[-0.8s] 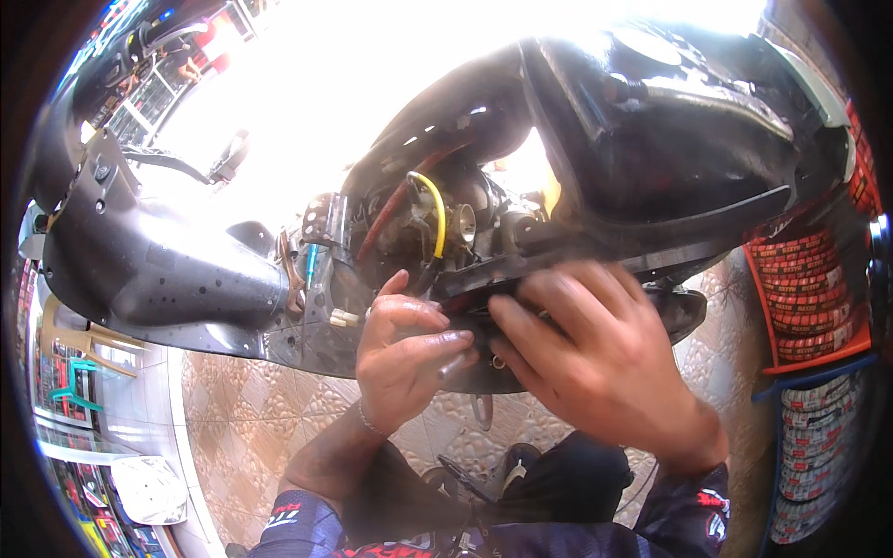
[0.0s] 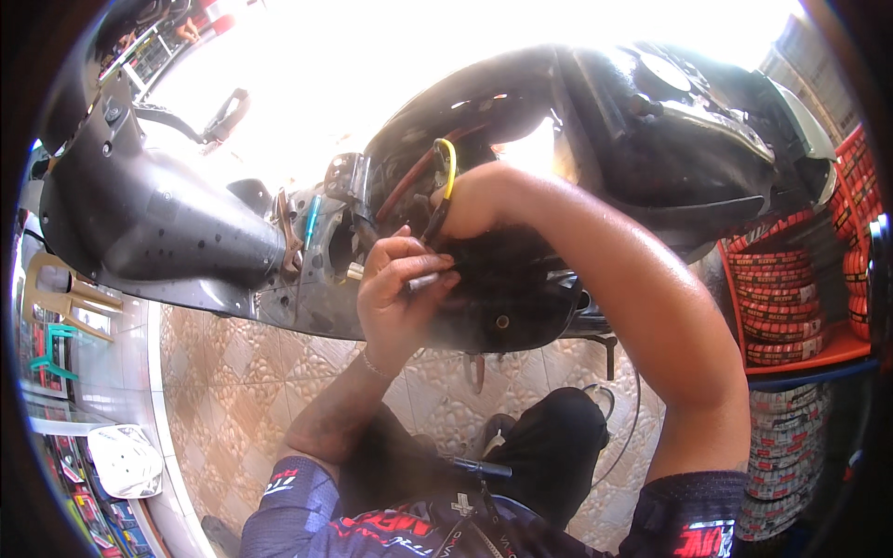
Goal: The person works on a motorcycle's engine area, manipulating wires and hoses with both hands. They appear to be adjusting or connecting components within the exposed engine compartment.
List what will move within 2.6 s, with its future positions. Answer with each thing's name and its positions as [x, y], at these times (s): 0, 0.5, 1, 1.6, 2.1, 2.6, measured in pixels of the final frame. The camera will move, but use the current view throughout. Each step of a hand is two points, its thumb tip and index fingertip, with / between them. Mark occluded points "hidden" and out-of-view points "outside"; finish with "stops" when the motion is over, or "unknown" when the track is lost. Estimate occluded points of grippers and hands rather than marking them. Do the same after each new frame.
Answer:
small silver metal tool: [421, 282] [373, 291] [382, 294] [385, 302] [370, 306] hidden
yellow and black hose: [449, 184] [443, 178] [455, 186] [462, 192] [432, 207] hidden
left hand: [451, 276]/[442, 262] [427, 263]/[421, 249] [435, 267]/[430, 254] [438, 276]/[426, 259] [417, 279]/[400, 257] [367, 323]/[322, 291]
right hand: [441, 244]/[445, 236] [451, 224]/[451, 229] [473, 238]/[480, 238] [542, 411]/[522, 350] [618, 379]/[614, 365] outside

